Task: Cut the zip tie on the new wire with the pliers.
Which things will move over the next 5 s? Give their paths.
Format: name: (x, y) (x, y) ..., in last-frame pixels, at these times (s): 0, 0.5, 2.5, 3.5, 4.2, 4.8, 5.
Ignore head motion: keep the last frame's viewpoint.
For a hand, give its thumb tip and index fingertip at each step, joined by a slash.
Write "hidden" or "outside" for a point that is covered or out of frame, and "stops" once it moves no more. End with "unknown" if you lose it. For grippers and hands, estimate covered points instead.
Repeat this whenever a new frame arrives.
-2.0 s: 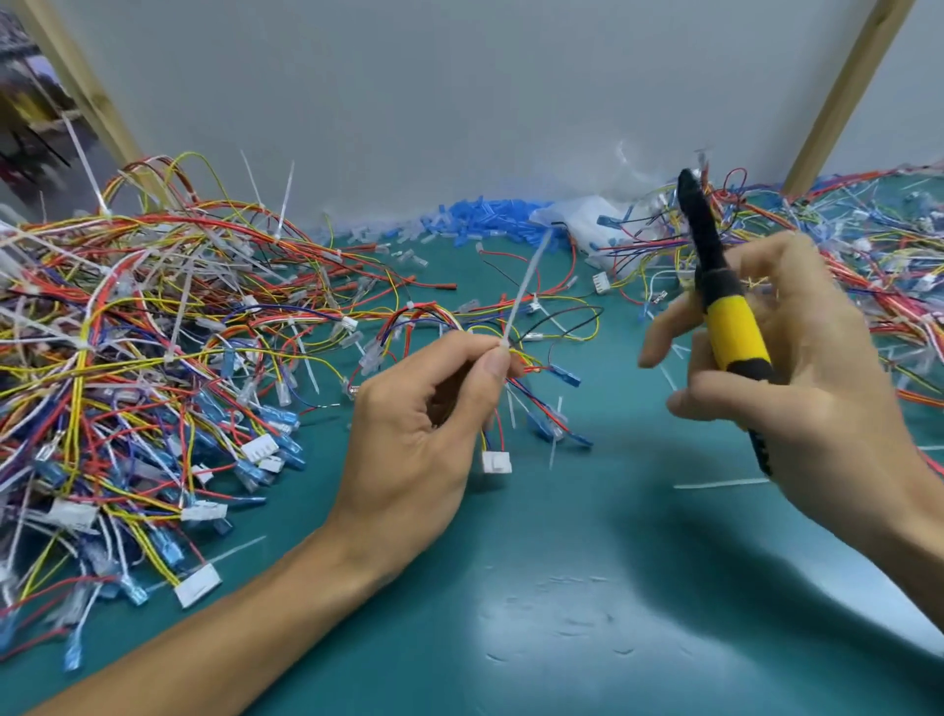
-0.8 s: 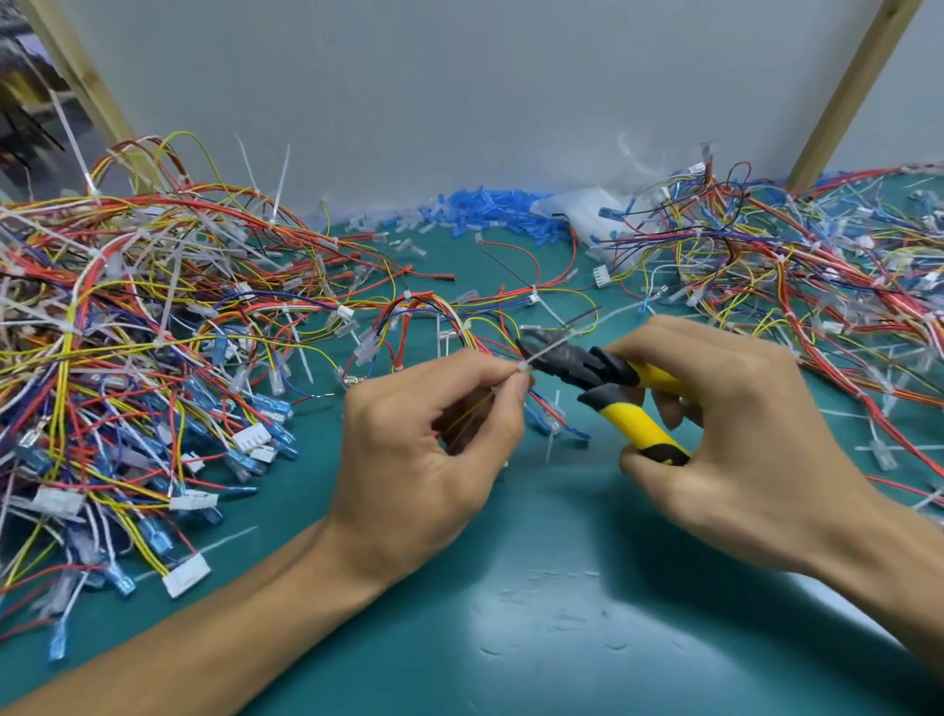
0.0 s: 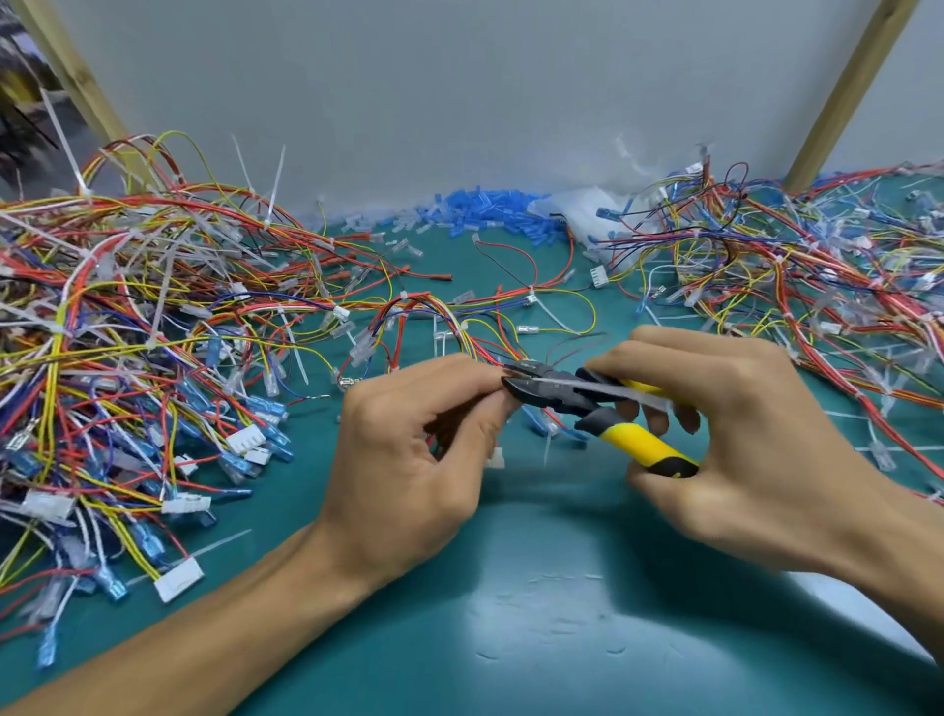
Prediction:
yellow and black cutting pliers: (608, 409) (625, 425) (603, 438) (610, 437) (615, 450) (613, 441) (610, 440)
multicolored wire harness: (450, 325) (448, 317) (454, 334) (464, 337) (467, 336) (461, 334) (460, 329)
white zip tie tail: (597, 388) (601, 326) (623, 367) (627, 350) (599, 391) (598, 383) (592, 372)
left hand: (503, 387)/(506, 420) (507, 366)/(557, 378) (519, 381)/(524, 436) (515, 380)/(526, 429) (517, 390)/(525, 441) (518, 381)/(525, 430) (511, 379)/(518, 428)
right hand: (650, 464)/(583, 415) (669, 515)/(600, 475) (550, 510)/(519, 476) (635, 479)/(617, 463) (651, 489)/(625, 474) (644, 489)/(609, 470) (630, 485)/(622, 456)

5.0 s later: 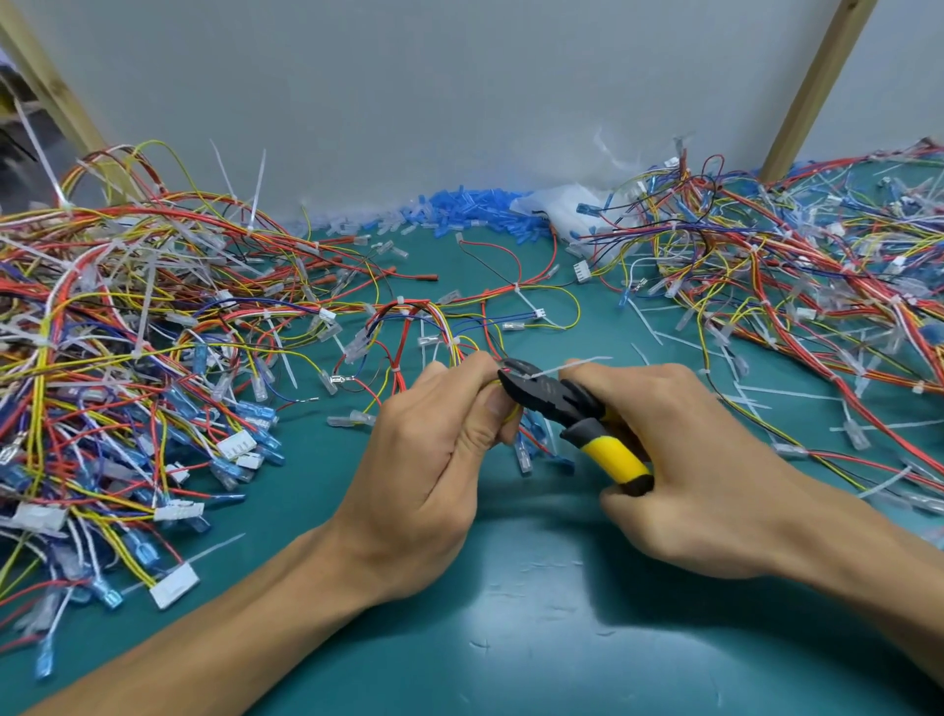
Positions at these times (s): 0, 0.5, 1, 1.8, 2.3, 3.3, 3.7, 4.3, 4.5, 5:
yellow and black cutting pliers: (593, 430) (585, 448) (584, 455) (579, 434) (580, 438) (643, 370) (684, 338) (734, 298) (724, 309) (619, 471)
multicolored wire harness: (443, 328) (446, 337) (443, 344) (433, 325) (444, 333) (436, 324) (453, 329) (451, 345) (454, 353) (485, 401)
white zip tie tail: (572, 365) (560, 388) (558, 396) (554, 364) (550, 372) hidden hidden hidden hidden hidden
left hand: (494, 374)/(503, 422) (495, 380)/(507, 438) (501, 376)/(506, 439) (471, 355)/(481, 417) (478, 363)/(487, 420) (466, 354)/(473, 413) (524, 392)/(532, 402) (439, 343)/(458, 307) (403, 344)/(405, 318) (402, 305)/(442, 262)
right hand: (614, 473)/(604, 445) (616, 489)/(570, 471) (604, 483)/(589, 485) (604, 483)/(599, 443) (605, 475)/(604, 455) (645, 462)/(651, 405) unknown

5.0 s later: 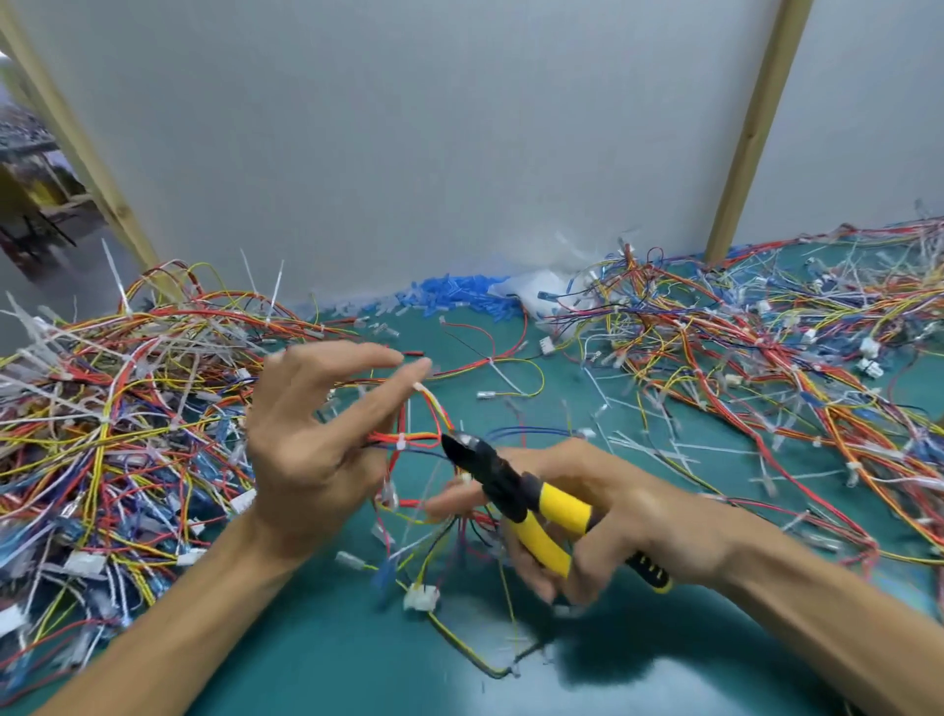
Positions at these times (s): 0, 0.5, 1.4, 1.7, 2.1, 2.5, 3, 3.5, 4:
yellow and black cutting pliers: (543, 512) (546, 510) (630, 386) (614, 387) (631, 387) (630, 383) (620, 393) (571, 473) (595, 443)
multicolored wire harness: (440, 458) (430, 448) (418, 363) (519, 384) (576, 410) (571, 415) (568, 422) (504, 435) (508, 360)
left hand: (379, 385)/(407, 354) (336, 327)/(348, 324) (357, 271)/(364, 249) (486, 254)/(463, 271) (481, 408)/(454, 359) (471, 431)/(462, 511) (386, 346)/(445, 359) (383, 264)/(416, 226) (368, 54)/(380, 44)
right hand: (581, 586)/(450, 514) (564, 575)/(475, 527) (620, 440)/(561, 405) (552, 400)/(539, 387) (568, 381)/(577, 386) (568, 384)/(570, 372) (552, 399)/(568, 407) (523, 509)/(538, 514) (529, 465)/(536, 484)

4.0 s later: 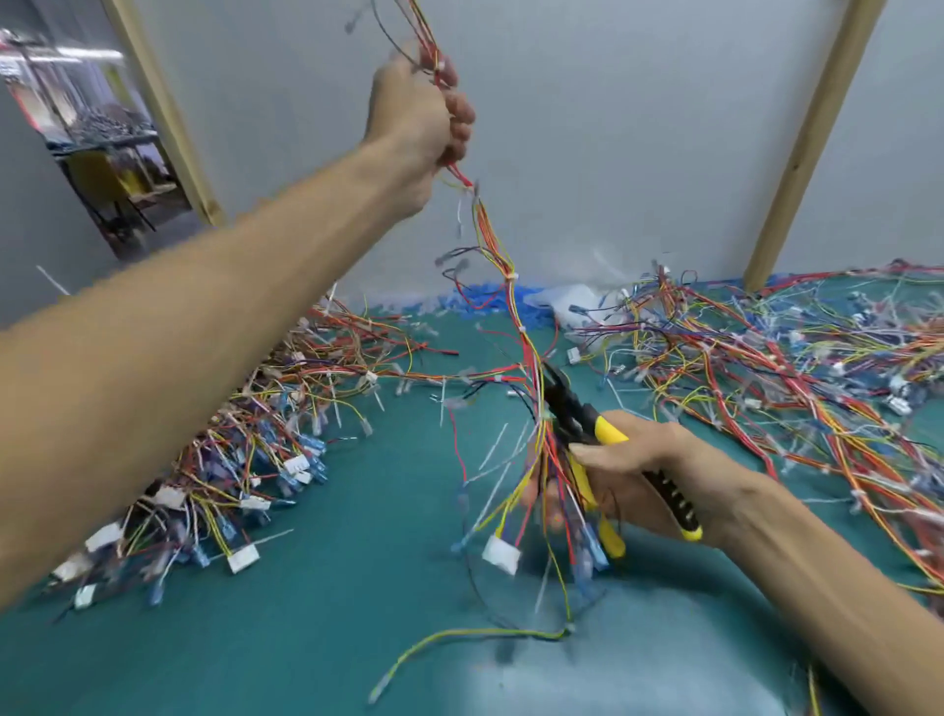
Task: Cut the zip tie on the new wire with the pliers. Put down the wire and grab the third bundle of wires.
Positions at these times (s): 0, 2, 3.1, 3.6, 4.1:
yellow and black cutting pliers: (602, 443) (650, 311) (698, 344) stops
multicolored wire harness: (531, 362) (740, 437) (788, 461) (781, 448) (784, 449)
left hand: (434, 92)/(445, 86) (733, 634)/(724, 559) (871, 683)/outside (683, 413)/(647, 360) (827, 683)/(818, 581)
right hand: (540, 456)/(546, 474) (634, 332)/(646, 336) (704, 370)/(709, 361) (696, 366)/(695, 360) (703, 365)/(699, 359)

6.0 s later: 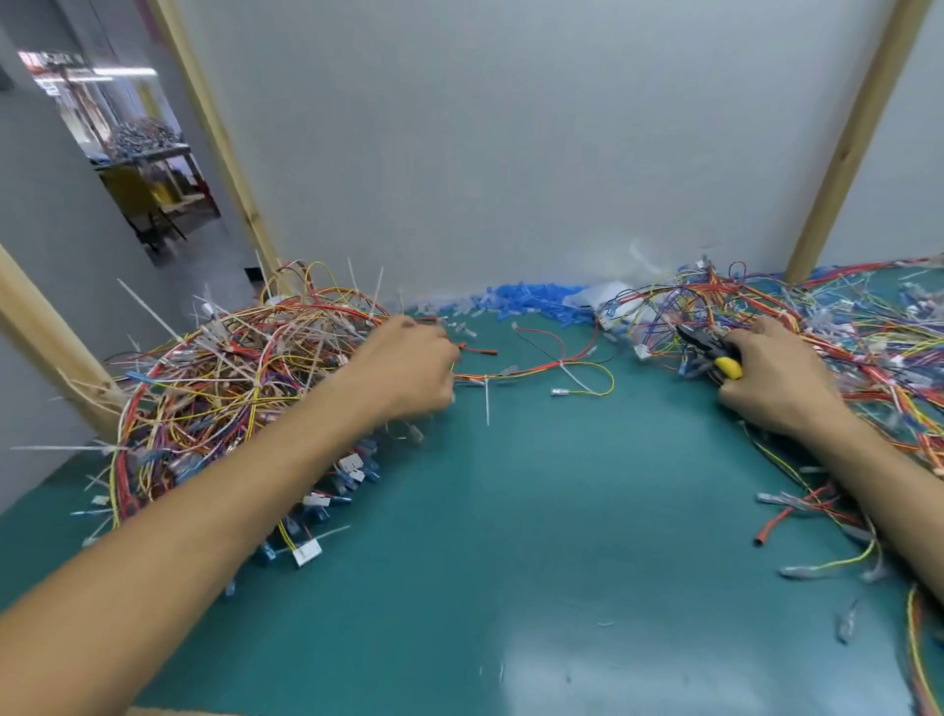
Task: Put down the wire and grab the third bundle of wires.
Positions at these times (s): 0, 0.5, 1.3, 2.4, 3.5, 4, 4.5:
yellow and black cutting pliers: (726, 365) (721, 347) (618, 335) (532, 345) (663, 250) (789, 286) (788, 220)
multicolored wire harness: (804, 435) (804, 417) (743, 364) (772, 383) hidden hidden hidden
multicolored wire harness: (457, 378) (430, 243) (392, 291) (494, 336) (557, 309) (684, 279) (697, 290)
left hand: (447, 375)/(443, 365) (418, 250)/(426, 251) (377, 299)/(386, 315) (503, 411)/(499, 343) (406, 362)/(389, 347) (418, 371)/(399, 290) (560, 484)/(559, 373)
right hand: (727, 386)/(734, 371) (703, 341)/(705, 316) (623, 343)/(621, 345) (497, 338)/(496, 344) (646, 236)/(653, 223) outside (776, 164)/(792, 146)

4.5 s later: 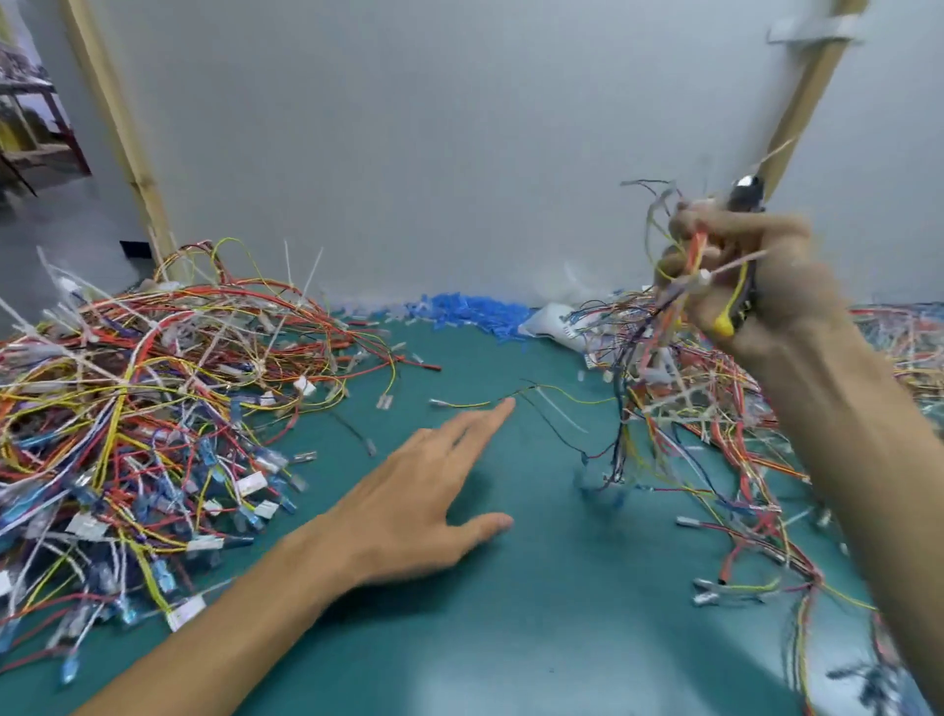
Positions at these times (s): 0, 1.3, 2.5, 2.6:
yellow and black cutting pliers: (737, 266) (477, 371) (562, 323) (582, 321)
multicolored wire harness: (664, 325) (410, 392) (531, 448) (561, 474)
left hand: (510, 516)/(514, 397) (368, 337)/(468, 353) (524, 561)/(513, 607) (503, 493)/(472, 567)
right hand: (729, 212)/(750, 197) (404, 361)/(418, 363) (524, 317)/(528, 317) (546, 321)/(552, 325)

